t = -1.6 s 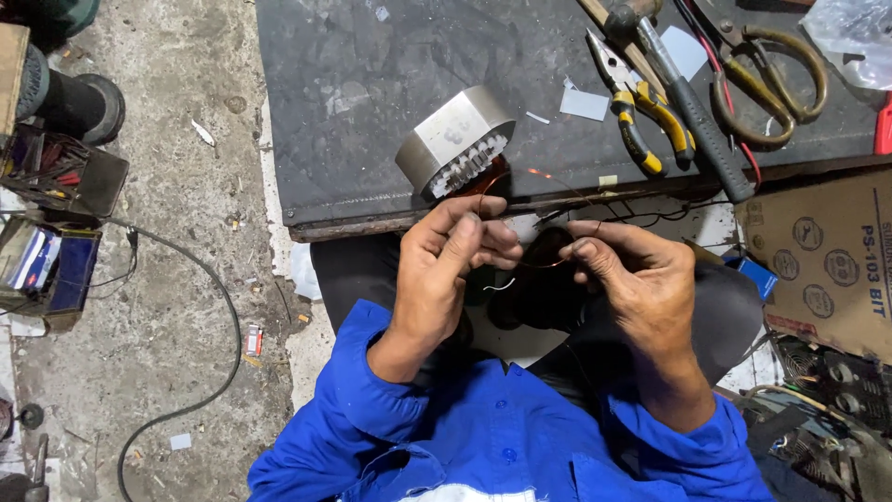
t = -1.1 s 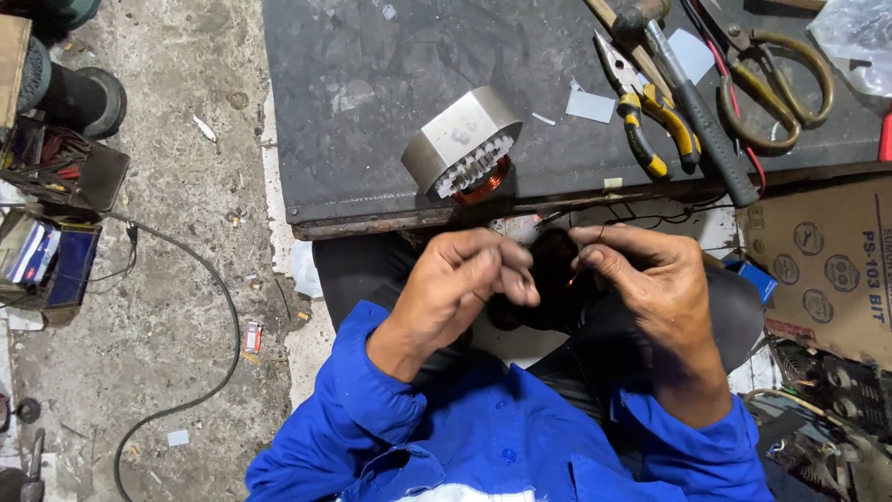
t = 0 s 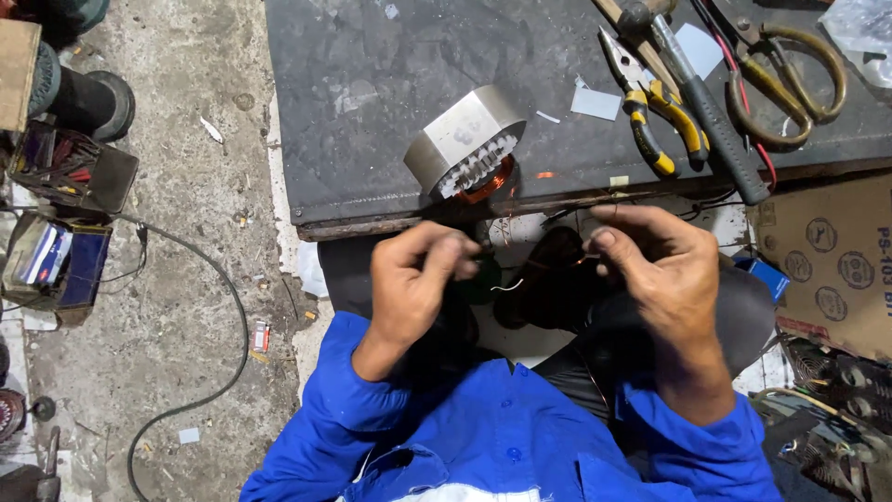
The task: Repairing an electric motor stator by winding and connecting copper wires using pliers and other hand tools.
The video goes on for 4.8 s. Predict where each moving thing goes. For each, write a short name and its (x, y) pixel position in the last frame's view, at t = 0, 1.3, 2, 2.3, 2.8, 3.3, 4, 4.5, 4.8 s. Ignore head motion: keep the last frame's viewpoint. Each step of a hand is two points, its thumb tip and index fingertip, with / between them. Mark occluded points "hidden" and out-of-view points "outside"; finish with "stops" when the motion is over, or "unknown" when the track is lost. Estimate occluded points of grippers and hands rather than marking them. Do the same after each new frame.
thin copper wire strand: (537, 258) (529, 211) (526, 208) (517, 211) (522, 199) (517, 229) (518, 227) hidden hidden
left hand: (454, 239)/(475, 247) (478, 224)/(464, 212) (467, 215)/(450, 208) (482, 227)/(451, 220) (460, 211)/(397, 180) (471, 228)/(407, 126) (454, 206)/(406, 122) (473, 208)/(419, 164) (449, 213)/(416, 171)
right hand: (592, 235)/(593, 213) (537, 221)/(559, 180) (523, 222)/(546, 181) (516, 220)/(539, 176) (505, 214)/(536, 160) (488, 237)/(535, 175) (472, 220)/(522, 156) (489, 209)/(505, 126) (504, 197)/(505, 118)

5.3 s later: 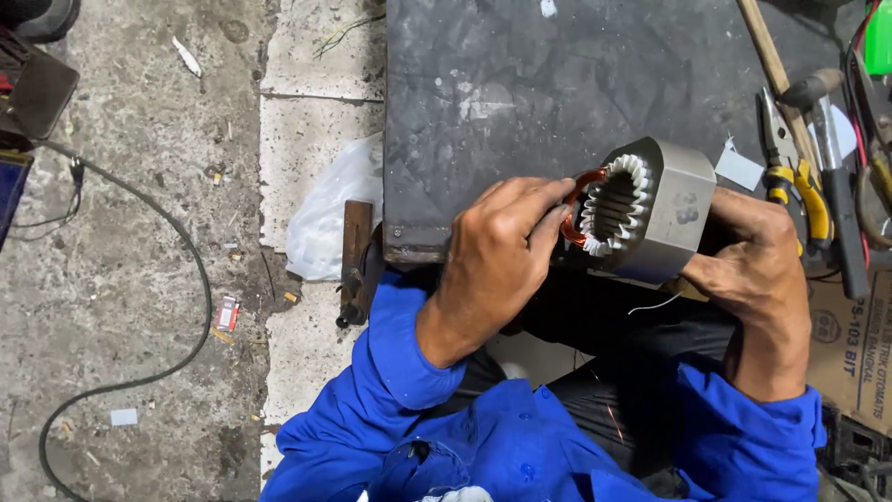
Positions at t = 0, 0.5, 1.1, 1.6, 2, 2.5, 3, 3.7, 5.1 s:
metal motor stator with copper coil: (647, 211) (647, 210) (650, 203) (674, 224) (668, 219) stops
left hand: (563, 210)/(569, 184) (584, 189)/(578, 167) (592, 215)/(588, 210) (613, 266)/(598, 267) (617, 280)/(610, 279) (624, 287)/(604, 274) (618, 265)/(595, 278) (612, 257)/(589, 235) (654, 273)/(686, 162)
right hand: (643, 246)/(661, 200) (714, 254)/(744, 178) (677, 270)/(742, 175) (734, 278)/(774, 181) (651, 307)/(643, 301) (660, 286)/(651, 294) (658, 281)/(651, 293) (643, 274)/(642, 279) (656, 276)/(657, 281)

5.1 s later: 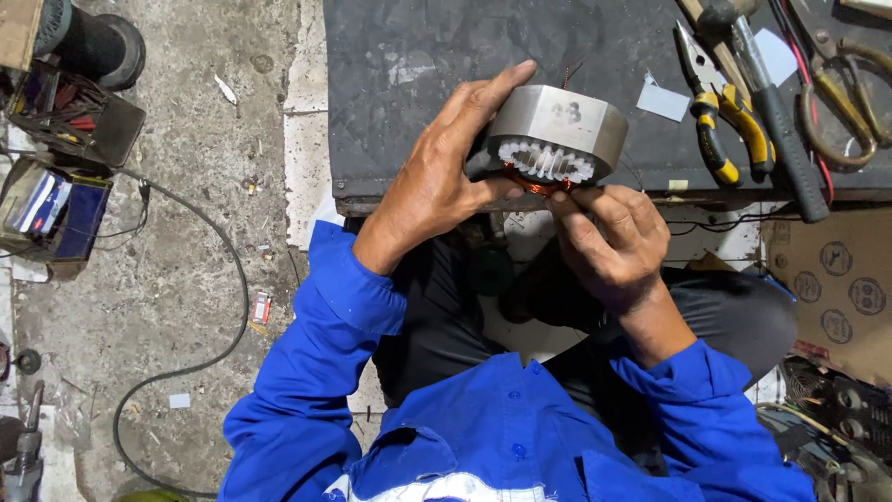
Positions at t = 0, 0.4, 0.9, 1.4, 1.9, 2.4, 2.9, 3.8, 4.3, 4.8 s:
metal motor stator with copper coil: (556, 137) (555, 135) (557, 134) (555, 132) (551, 134) (553, 131) (555, 132) (556, 147) (540, 149) (555, 152)
left hand: (543, 187)/(526, 67) (537, 184)/(525, 70) (533, 196)/(512, 61) (534, 182)/(504, 62) (515, 182)/(483, 190) (506, 181)/(497, 166) (511, 182)/(502, 167) (510, 163)/(512, 123) (501, 160)/(514, 148) (537, 157)/(544, 148)
right hand: (558, 196)/(560, 201) (569, 196)/(549, 188) (577, 194)/(548, 187) (616, 192)/(636, 141) (586, 168)/(624, 104) (578, 176)/(626, 124) (571, 178)/(625, 132) (545, 203)/(597, 181) (501, 211)/(553, 190) (511, 209)/(557, 198)

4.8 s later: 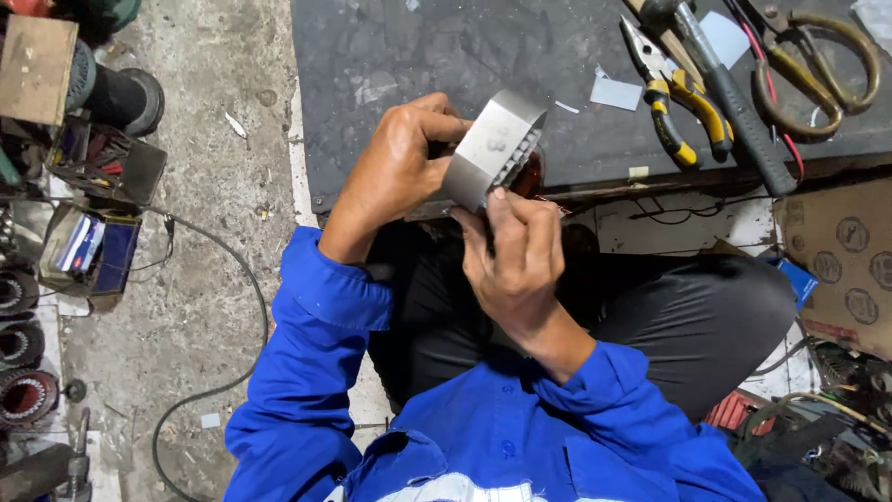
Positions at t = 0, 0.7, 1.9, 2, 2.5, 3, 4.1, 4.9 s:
left hand: (484, 157)/(490, 148) (488, 145)/(497, 143) (470, 146)/(490, 152) stops
right hand: (458, 207)/(495, 192) (544, 212)/(551, 200) (556, 185)/(543, 152) (551, 185)/(544, 152) (502, 211)/(542, 151) (506, 209)/(543, 153) (537, 200)/(543, 190) (536, 197)/(538, 192)

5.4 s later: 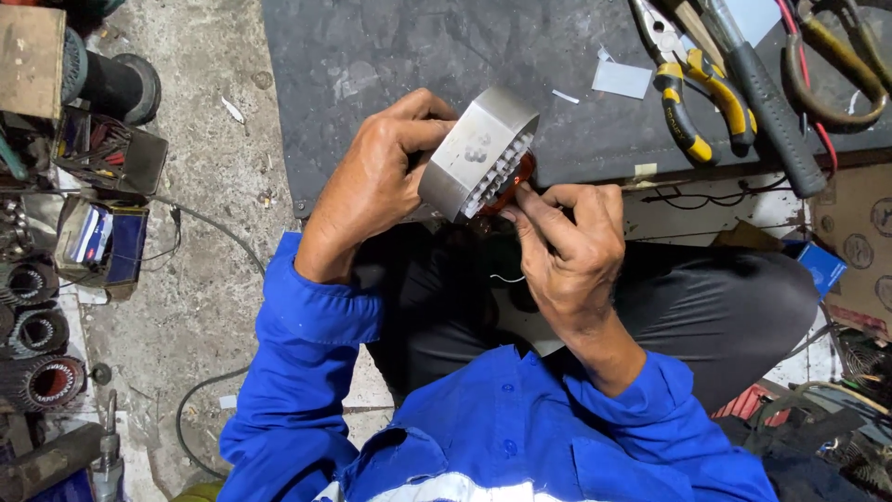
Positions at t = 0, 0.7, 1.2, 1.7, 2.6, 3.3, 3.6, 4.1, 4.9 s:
right hand: (510, 202)/(516, 185) (523, 213)/(535, 197) (525, 210)/(536, 196) (543, 163)/(538, 151) (494, 216)/(495, 219) (530, 207)/(540, 197) (527, 206)/(531, 198) (526, 204)/(532, 199) (529, 204)/(529, 206)

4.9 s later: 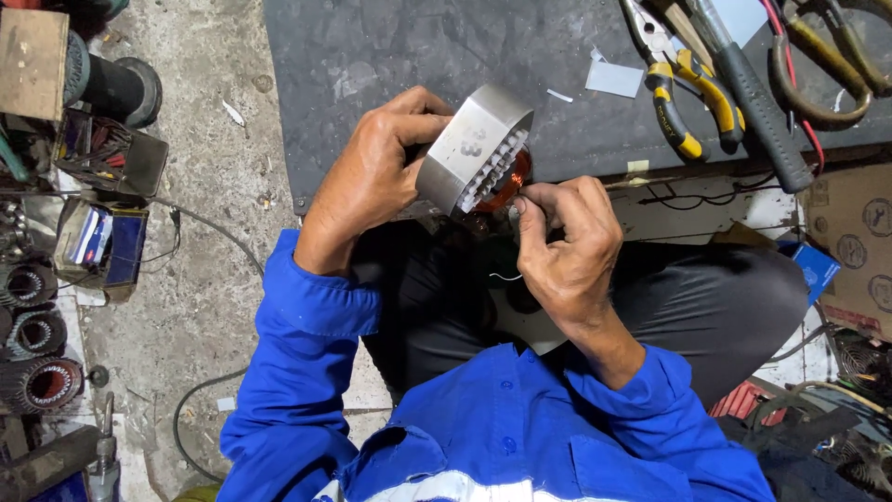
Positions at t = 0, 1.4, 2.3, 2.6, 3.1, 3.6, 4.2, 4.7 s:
thin copper wire strand: (517, 197) (518, 198) (522, 199) (524, 203) (516, 207) (513, 209) (512, 207) (547, 183)
left hand: (458, 146)/(477, 145) (467, 148)/(481, 137) (460, 149)/(477, 144) (445, 124)/(475, 98) (455, 119)/(479, 122) (450, 124)/(473, 127) (442, 116)/(462, 118) (449, 149)/(461, 108)
right hand: (524, 199)/(524, 201) (524, 200)/(525, 198) (529, 200)/(524, 203) (535, 202)/(532, 208) (531, 207)/(525, 213) (529, 207)/(522, 213) (526, 209)/(522, 212) (569, 200)/(563, 203)

